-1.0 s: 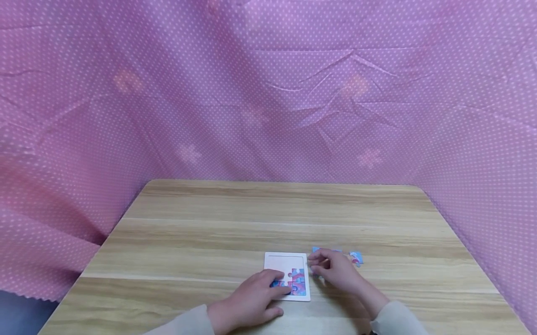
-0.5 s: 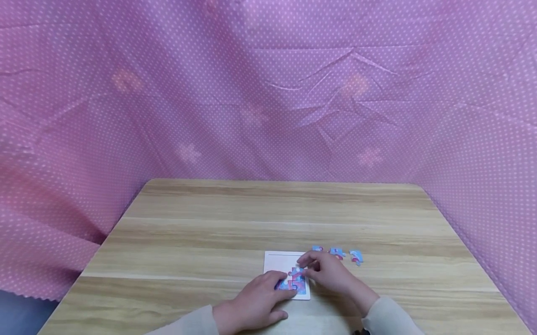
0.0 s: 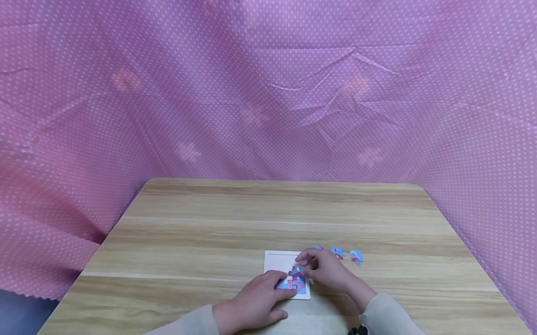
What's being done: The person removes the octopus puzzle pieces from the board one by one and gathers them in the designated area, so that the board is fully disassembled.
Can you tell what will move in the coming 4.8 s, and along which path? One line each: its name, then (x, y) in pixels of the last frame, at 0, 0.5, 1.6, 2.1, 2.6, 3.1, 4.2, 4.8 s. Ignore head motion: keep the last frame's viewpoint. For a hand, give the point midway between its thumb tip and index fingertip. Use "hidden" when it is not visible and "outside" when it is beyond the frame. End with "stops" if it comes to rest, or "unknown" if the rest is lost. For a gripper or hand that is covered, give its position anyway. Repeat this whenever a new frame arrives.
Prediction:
blue and pink puzzle edge piece: (298, 273) (298, 271) (349, 275) (363, 278) (362, 279) hidden (365, 277) (365, 277)
left hand: (290, 302) (290, 302) (290, 304) (295, 310) (295, 309) (288, 303) (266, 279) (266, 278)
right hand: (295, 268) (296, 268) (346, 272) (360, 275) (361, 274) (333, 273) (274, 287) (271, 286)

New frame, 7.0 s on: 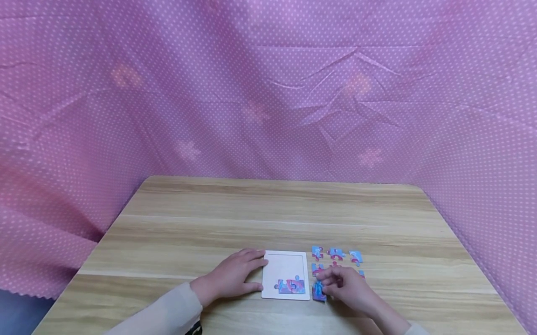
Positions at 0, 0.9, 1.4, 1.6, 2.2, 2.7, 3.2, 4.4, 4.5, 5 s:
blue and purple puzzle edge piece: (284, 287) (284, 287) (284, 287) (284, 283) (283, 286) (284, 285) (289, 277) (333, 294) stops
right hand: (315, 285) (301, 281) (282, 280) (281, 282) (283, 283) (283, 283) (287, 275) (332, 289) (333, 289) (332, 284)

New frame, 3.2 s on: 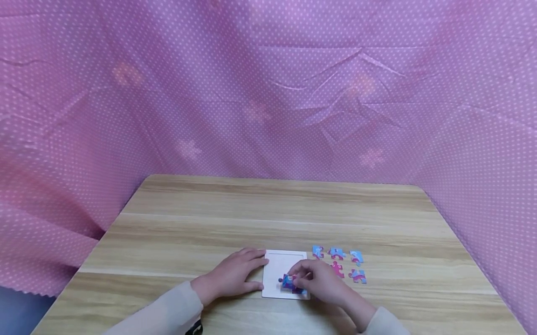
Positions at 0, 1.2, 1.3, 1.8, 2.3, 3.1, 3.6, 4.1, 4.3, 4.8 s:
blue and purple puzzle edge piece: (288, 282) (332, 300) stops
blue and pink puzzle corner piece: (300, 290) (300, 290) (300, 290) (300, 290) (300, 290) (291, 279) (290, 281) (300, 283) (313, 285) (338, 292)
right hand: (286, 280) (331, 294) (332, 295) (332, 289) (300, 277) (284, 276) (286, 278) (296, 277) (307, 279) (332, 286)

